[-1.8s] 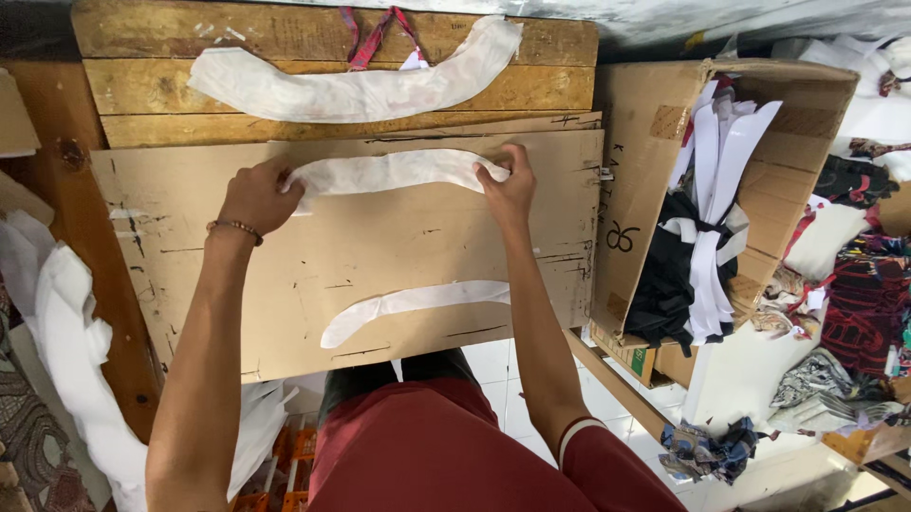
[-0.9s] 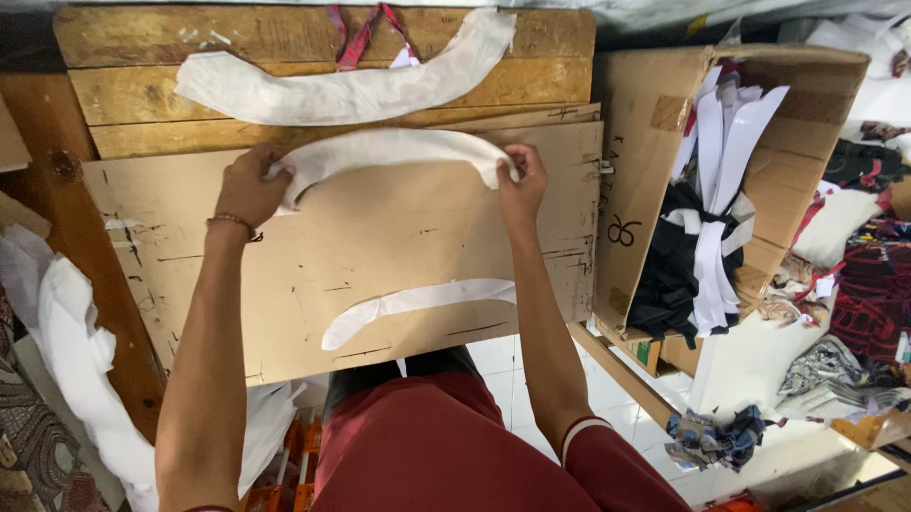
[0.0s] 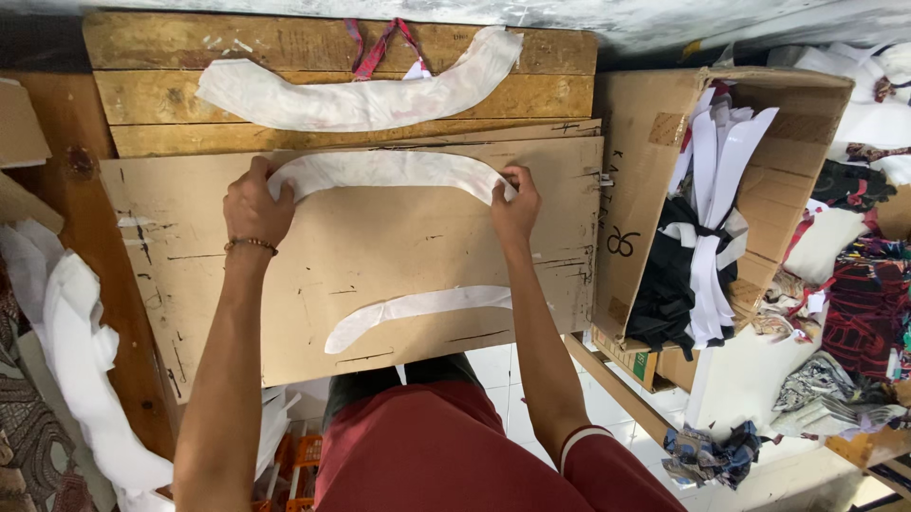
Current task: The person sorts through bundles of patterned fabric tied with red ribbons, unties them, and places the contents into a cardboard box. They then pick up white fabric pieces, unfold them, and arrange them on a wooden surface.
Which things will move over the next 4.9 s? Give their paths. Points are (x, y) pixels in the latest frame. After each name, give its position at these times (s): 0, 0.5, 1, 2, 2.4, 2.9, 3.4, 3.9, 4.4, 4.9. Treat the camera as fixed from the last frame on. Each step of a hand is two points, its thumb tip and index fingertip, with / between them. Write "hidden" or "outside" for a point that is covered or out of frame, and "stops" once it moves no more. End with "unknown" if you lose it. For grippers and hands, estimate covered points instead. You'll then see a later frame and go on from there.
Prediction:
curved white fabric collar piece: (391, 168) (384, 170) (347, 171) stops
thin white curved interfacing strip: (430, 302) (430, 302) (430, 302) (430, 302) (430, 302) (430, 302) (430, 302) (430, 302) (430, 302) (388, 304)
stack of curved white fabric pieces: (367, 105) (367, 105) (367, 105) (367, 105) (367, 115) outside (299, 99) (309, 88) (263, 102) (263, 102)
left hand: (287, 183)/(272, 172) (334, 206)/(289, 185) (370, 224)/(329, 185) (327, 217)/(283, 189) (300, 228)/(259, 208) (245, 88)/(208, 49) (259, 155)/(254, 146) (243, 121)/(229, 116) (203, 111)/(159, 80) (307, 339)/(286, 325)
right hand: (500, 183)/(505, 172) (487, 190)/(514, 165) (434, 219)/(455, 186) (366, 168)/(373, 135) (280, 127)/(257, 69) (186, 13)/outside (404, 45)/(400, 49) (454, 95)/(467, 89) (491, 124)/(512, 116) (458, 316)/(469, 296)

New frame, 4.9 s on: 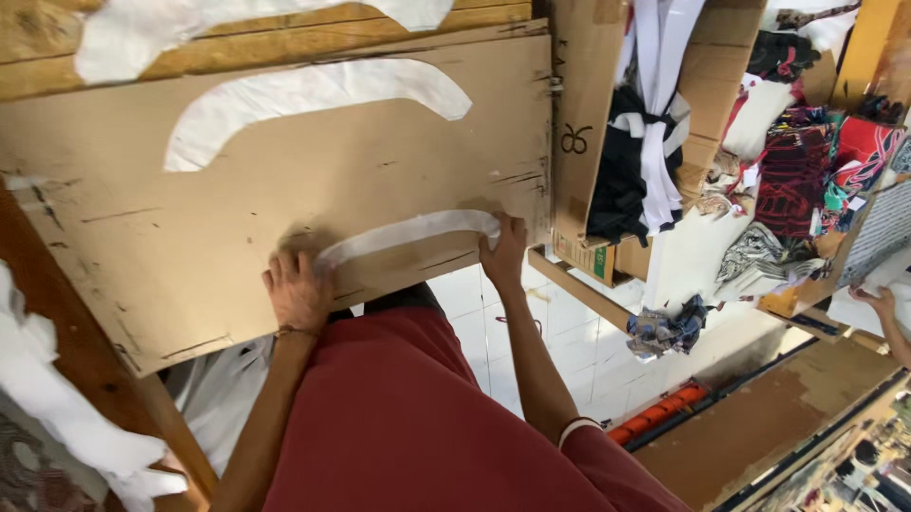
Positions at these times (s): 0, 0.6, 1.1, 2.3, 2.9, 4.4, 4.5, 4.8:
thin white curved interfacing strip: (408, 229) (385, 224) (371, 189) (376, 88) (370, 69) (378, 59) stops
left hand: (332, 266)/(309, 253) (285, 284)/(280, 283) (238, 252)/(239, 247) (255, 107)/(241, 96) (237, 117)/(211, 97) (283, 114)/(246, 102) (348, 113)/(302, 80) (383, 118)/(349, 65)
right hand: (485, 236)/(496, 214) (506, 244)/(514, 229) (511, 208)/(518, 188) (494, 95)/(500, 84) (512, 85)/(517, 75) (511, 103)/(523, 72) (474, 109)/(487, 69) (425, 100)/(435, 56)

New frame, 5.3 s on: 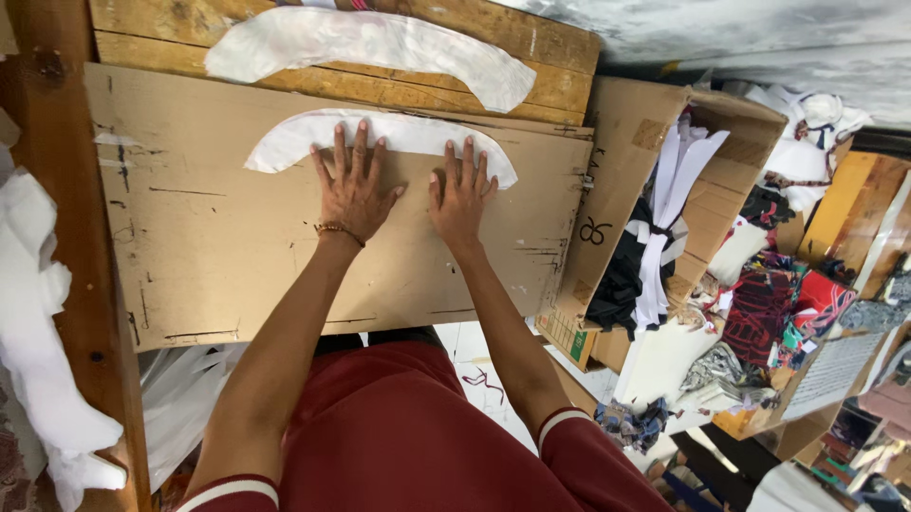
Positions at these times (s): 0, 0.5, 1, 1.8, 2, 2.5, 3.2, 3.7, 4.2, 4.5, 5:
curved white fabric collar piece: hidden hidden hidden (442, 123) (457, 159) (436, 202) (433, 168) (426, 160) (424, 152) stops
left hand: (402, 188)/(380, 135) (267, 93)/(232, 71) (245, 43)/(242, 40) (329, 122)/(308, 137) (336, 159)/(322, 160) (319, 183)/(314, 185) (323, 159)/(321, 159) (330, 160)/(325, 161) (327, 166)/(318, 160) stops
right hand: (433, 177)/(449, 145) (405, 153)/(420, 127) (408, 164)/(419, 141) (551, 122)/(550, 110) (564, 169)/(566, 163) (533, 205)/(537, 197) (534, 179)/(538, 170) (520, 178)/(523, 169) (524, 185)/(531, 171) (522, 184)/(529, 172) (520, 181)/(523, 175)

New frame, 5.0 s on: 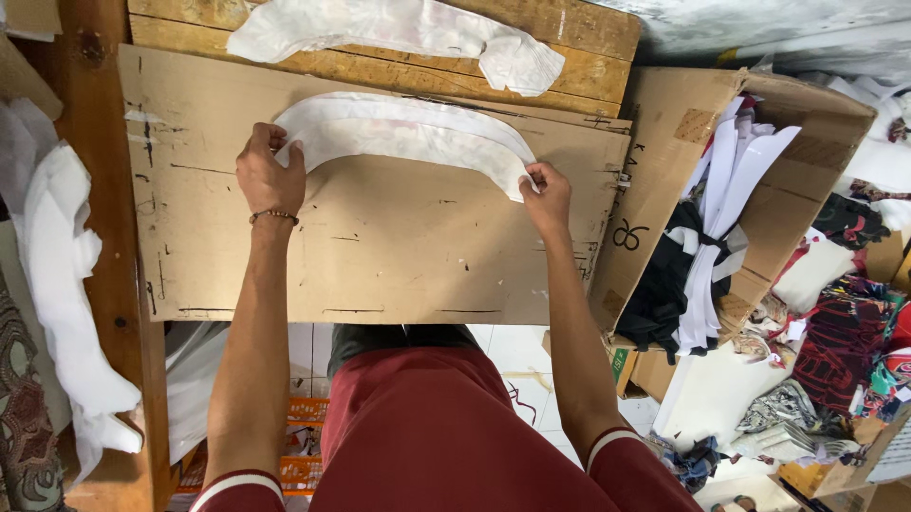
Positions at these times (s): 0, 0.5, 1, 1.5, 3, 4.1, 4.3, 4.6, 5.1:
curved white fabric collar piece: (407, 138) (411, 129) (402, 120) (416, 108) (409, 133) (406, 78) stops
left hand: (298, 143)/(282, 134) (299, 142)/(285, 121) (298, 136)/(288, 114) (296, 105)/(285, 93) (300, 135)/(289, 124) (279, 162)/(233, 149) (179, 205)/(131, 203) (64, 235)/(33, 233) (14, 202)/(22, 205)
right hand: (522, 179)/(525, 173) (520, 171)/(529, 167) (522, 167)/(528, 165) (535, 152)/(536, 151) (522, 175)/(524, 176) (494, 184)/(504, 166) (479, 187)/(487, 169) (438, 203)/(443, 184) (336, 229)/(340, 210)

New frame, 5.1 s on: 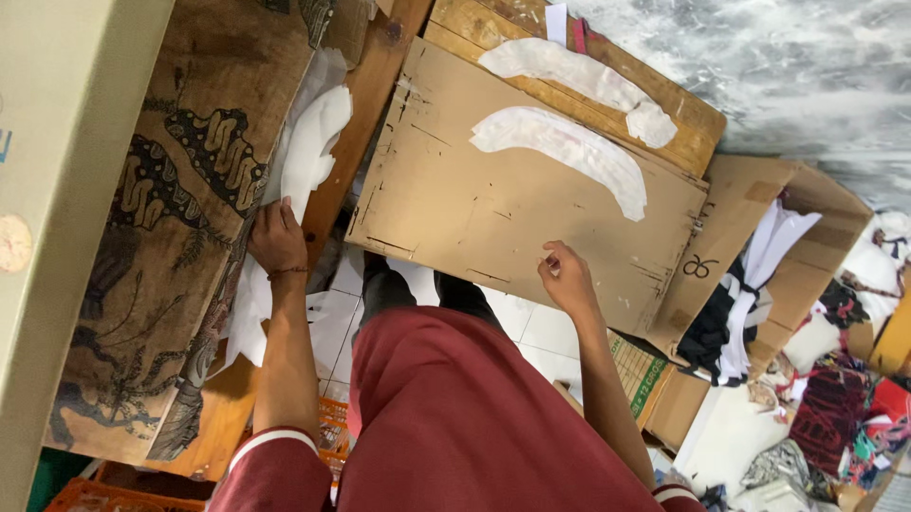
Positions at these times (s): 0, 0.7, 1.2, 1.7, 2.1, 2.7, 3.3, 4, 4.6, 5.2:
thin white curved interfacing strip: hidden (449, 260) (783, 329) (794, 292) (673, 207) (829, 183) (770, 193) (683, 164) (692, 160) (691, 158)
left hand: (286, 197)/(283, 201) (380, 258)/(386, 255) (625, 327)/(609, 330) (612, 306)/(600, 307) (533, 200)/(524, 202) (687, 205)/(675, 198) (613, 170)/(604, 166) (553, 147)/(550, 140) (561, 145)/(557, 139) (546, 153)/(545, 139)
right hand: (541, 261)/(546, 247) (465, 238)/(431, 200) (621, 327)/(603, 318) (711, 298)/(704, 302) (668, 238)/(669, 241) (681, 223)/(681, 180) (699, 258)/(691, 257) (676, 208)/(681, 205) (683, 205)/(689, 201) (683, 205)/(688, 200)

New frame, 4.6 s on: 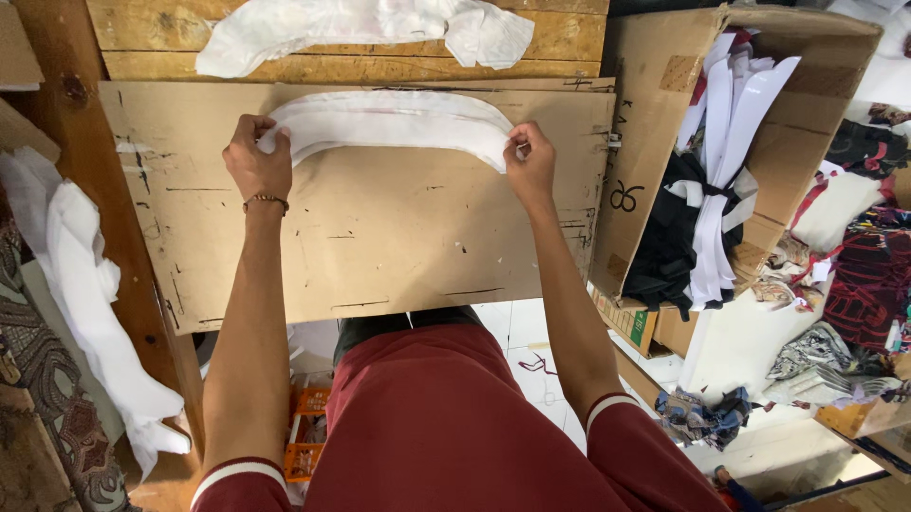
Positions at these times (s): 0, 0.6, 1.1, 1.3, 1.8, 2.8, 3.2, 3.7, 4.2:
stack of curved white fabric pieces: (363, 20) (363, 20) (363, 20) (363, 20) (363, 20) (363, 20) (363, 20) (369, 10) (381, 7)
left hand: (284, 132)/(272, 128) (273, 148)/(259, 133) (285, 145)/(264, 135) (280, 146)/(260, 136) (272, 151)/(252, 144) (318, 164)/(281, 145) (267, 96)/(249, 88) (280, 63)/(271, 61) (286, 54)/(276, 56)
right hand: (509, 144)/(511, 139) (511, 143)/(513, 136) (503, 153)/(514, 141) (506, 152)/(516, 142) (515, 153)/(526, 145) (506, 167)/(512, 140) (494, 78)/(510, 59) (495, 33)/(501, 33) (521, 23)/(536, 41)

